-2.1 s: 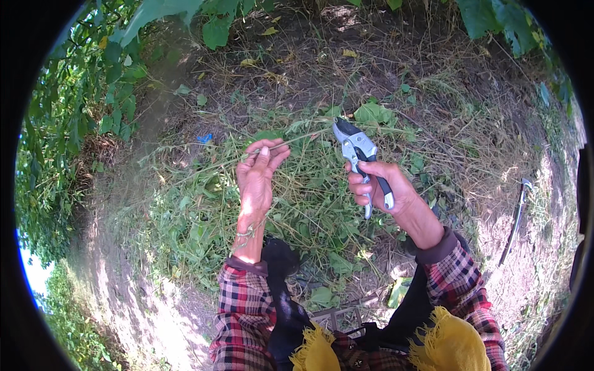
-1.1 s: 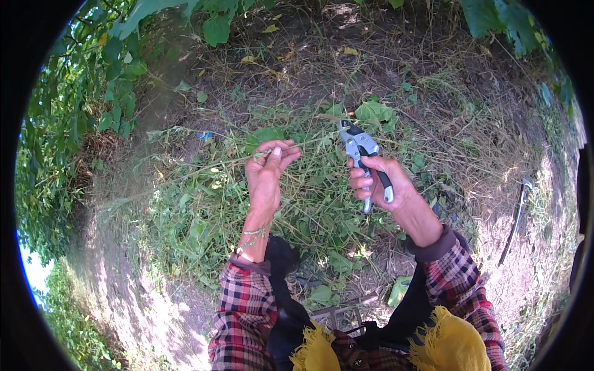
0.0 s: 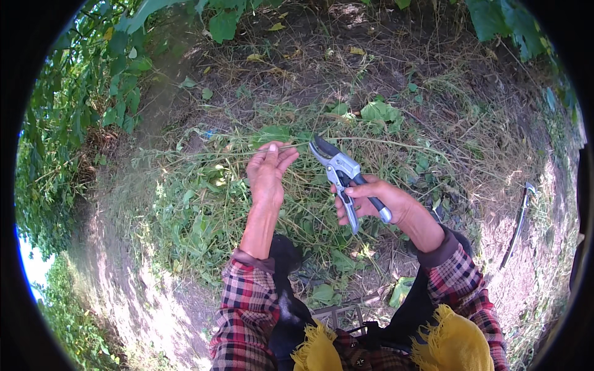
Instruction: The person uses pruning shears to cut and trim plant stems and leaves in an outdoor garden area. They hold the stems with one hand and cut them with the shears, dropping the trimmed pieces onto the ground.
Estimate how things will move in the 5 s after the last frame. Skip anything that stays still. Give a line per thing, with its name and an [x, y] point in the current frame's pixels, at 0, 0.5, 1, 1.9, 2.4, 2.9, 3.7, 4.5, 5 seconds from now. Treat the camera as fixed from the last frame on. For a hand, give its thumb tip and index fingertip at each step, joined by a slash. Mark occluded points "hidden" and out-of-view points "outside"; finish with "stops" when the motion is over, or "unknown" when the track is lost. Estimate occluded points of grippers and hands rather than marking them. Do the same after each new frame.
silver and black pruning shears: [344, 174] [350, 167] [360, 158] [371, 161] [356, 158] [362, 163] [415, 131] [380, 145] [348, 164]
long thin green plant stem: [271, 148] [278, 151] [260, 144] [240, 146] [243, 137] [351, 112] [384, 152] [377, 137] [319, 116]
left hand: [273, 144]/[281, 142] [288, 146]/[294, 143] [255, 140]/[261, 135] [235, 143]/[242, 139] [260, 141]/[268, 139] [311, 149]/[317, 139] [340, 167]/[340, 170] [346, 167]/[351, 171] [303, 154]/[311, 145]
right hand: [347, 191]/[333, 188] [351, 181]/[340, 181] [364, 171]/[351, 173] [363, 172]/[363, 171] [359, 184]/[361, 163] [353, 180]/[356, 171] [408, 135]/[402, 127] [364, 159]/[366, 154] [348, 192]/[354, 164]

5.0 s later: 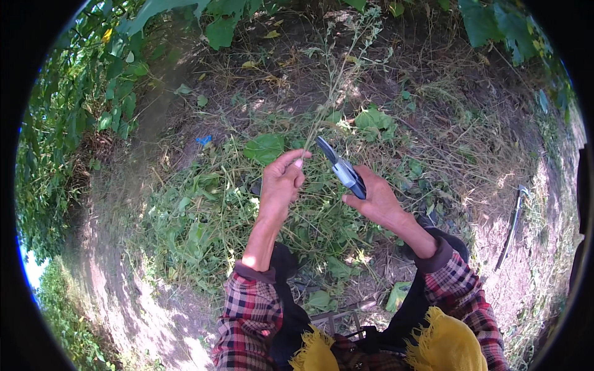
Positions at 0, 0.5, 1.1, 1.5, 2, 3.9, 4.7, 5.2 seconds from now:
silver and black pruning shears: [344, 173] [341, 175] [340, 176] [340, 176] [341, 178] [354, 167] [393, 138] [414, 145]
long thin green plant stem: [316, 125] [314, 117] [316, 117] [322, 118] [328, 122] [343, 115] [344, 114] [356, 124]
left hand: [300, 162]/[308, 154] [295, 160]/[305, 156] [296, 160]/[306, 156] [298, 164]/[308, 159] [305, 167]/[315, 165] [312, 169]/[319, 164] [300, 169]/[305, 160] [300, 175]/[305, 166]
right hand: [344, 200]/[351, 172] [345, 200]/[351, 170] [345, 200]/[350, 167] [347, 198]/[352, 164] [352, 195]/[355, 177] [357, 189]/[366, 174] [383, 161]/[393, 149] [405, 155]/[404, 153]

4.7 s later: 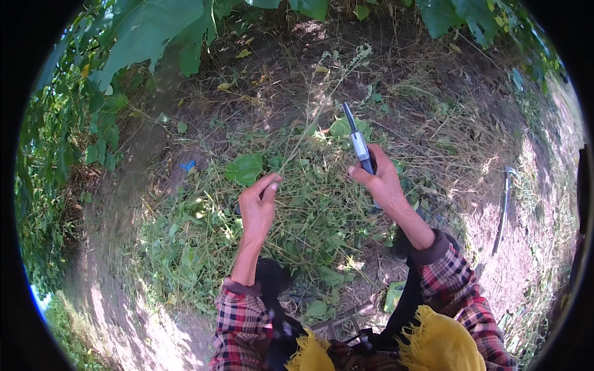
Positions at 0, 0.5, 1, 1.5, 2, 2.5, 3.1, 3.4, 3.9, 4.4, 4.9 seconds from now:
silver and black pruning shears: [359, 145] [381, 148] [383, 150] [384, 150] [380, 150] [355, 174] [354, 185] [352, 180] [373, 158] [352, 171] [362, 161]
long thin green plant stem: [309, 128] [323, 136] [323, 145] [323, 152] [315, 141] [317, 165] [322, 171] [323, 166] [315, 135] [321, 140] [326, 153]
left hand: [273, 187]/[277, 177] [274, 193]/[279, 183] [277, 197]/[282, 188] [275, 199]/[280, 190] [271, 194]/[275, 186] [272, 200]/[281, 188] [278, 209]/[288, 191] [279, 207]/[288, 190] [270, 195]/[274, 186] [276, 196]/[279, 186] [279, 197]/[281, 183]
right hand: [351, 169]/[361, 155] [372, 160]/[373, 157] [374, 158]/[374, 158] [376, 159]/[378, 157] [370, 165]/[374, 159] [367, 193]/[373, 172] [365, 204]/[372, 187] [362, 201]/[364, 186] [364, 175]/[371, 170] [349, 192]/[355, 175] [357, 177]/[362, 173]

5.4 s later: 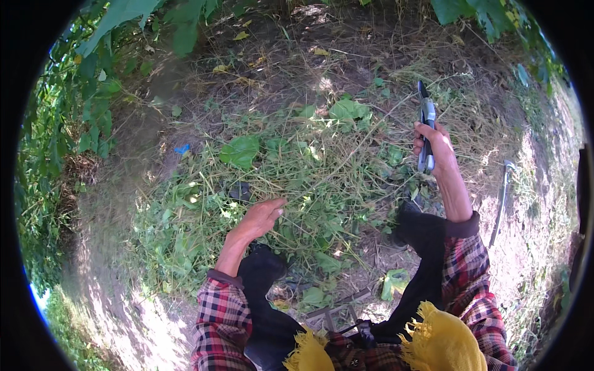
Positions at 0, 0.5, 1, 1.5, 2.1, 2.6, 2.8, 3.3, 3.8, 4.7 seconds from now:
silver and black pruning shears: [427, 122] [440, 120] [407, 127] [393, 131] [396, 131] [371, 142] [366, 140] [360, 138] [364, 137] [394, 120]
long thin green plant stem: [357, 148] [356, 142] [313, 116] [329, 131] [339, 133] [279, 104] [284, 94] [307, 102] [332, 123] [317, 117]
left hand: [281, 211]/[283, 200] [261, 194]/[268, 186] [232, 183]/[238, 170] [244, 184]/[251, 173] [248, 186]/[252, 173] [243, 181]/[248, 169] [260, 174]/[266, 164] [270, 174]/[275, 163] [272, 178]/[278, 165] [216, 165]/[212, 165]
right hand: [416, 124]/[417, 124] [430, 125]/[432, 125] [401, 144]/[409, 131] [388, 147]/[392, 137] [387, 145]/[390, 141] [382, 164]/[390, 142] [371, 163]/[382, 141] [355, 161]/[363, 143] [360, 160]/[369, 144] [381, 137]/[386, 131]

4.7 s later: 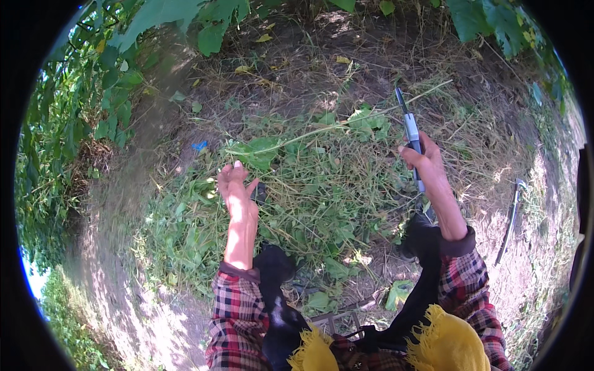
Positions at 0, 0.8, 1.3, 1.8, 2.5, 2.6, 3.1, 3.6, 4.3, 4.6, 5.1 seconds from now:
silver and black pruning shears: [412, 133] [402, 137] [402, 140] [395, 141] [394, 146] [392, 146] [389, 148] [393, 143] [401, 142] [371, 157] [365, 157]
long thin green plant stem: [339, 124] [325, 129] [321, 129] [315, 132] [296, 126] [294, 127] [305, 128] [324, 135] [295, 137] [287, 137] [293, 138]
left hand: [237, 163]/[233, 163] [232, 161]/[233, 160] [228, 162]/[231, 160] [225, 162]/[227, 160] [216, 165]/[216, 165] [214, 167]/[214, 166] [221, 164]/[221, 164] [229, 163]/[232, 162] [225, 164]/[228, 163] [225, 163]/[227, 164] [233, 163]/[236, 162]
right hand: [399, 149]/[404, 143] [392, 154]/[397, 147] [393, 154]/[395, 149] [387, 150]/[386, 148] [386, 157]/[384, 154] [384, 156]/[383, 154] [379, 158]/[381, 156] [383, 153]/[385, 150] [389, 151]/[391, 149] [366, 174]/[370, 169] [356, 172]/[358, 166]

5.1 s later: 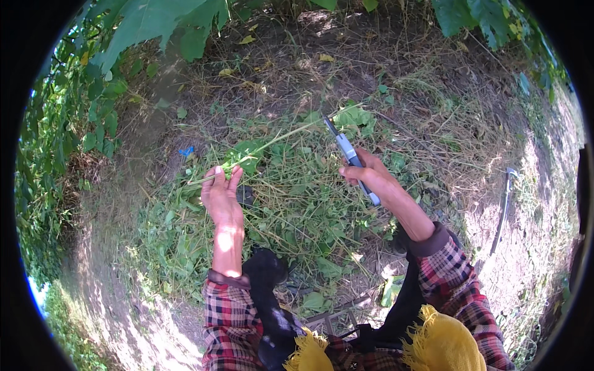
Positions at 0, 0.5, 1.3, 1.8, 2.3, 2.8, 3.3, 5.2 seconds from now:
silver and black pruning shears: [350, 155] [355, 145] [367, 143] [360, 148] [337, 165] [337, 160] [341, 154] [327, 174]
long thin green plant stem: [277, 140] [295, 144] [301, 140] [265, 137] [280, 142] [302, 149] [308, 146] [313, 155]
left hand: [218, 167]/[221, 166] [235, 167]/[237, 166] [225, 166]/[228, 165] [208, 170]/[213, 167] [222, 167]/[226, 164] [243, 165]/[248, 164] [253, 167]/[257, 166] [285, 173]/[290, 176]
right hand: [341, 171]/[344, 165] [344, 158]/[347, 153] [356, 156]/[363, 151] [354, 159]/[356, 159] [332, 186]/[335, 172] [329, 175]/[334, 172] [336, 173]/[338, 165] [324, 193]/[329, 184]

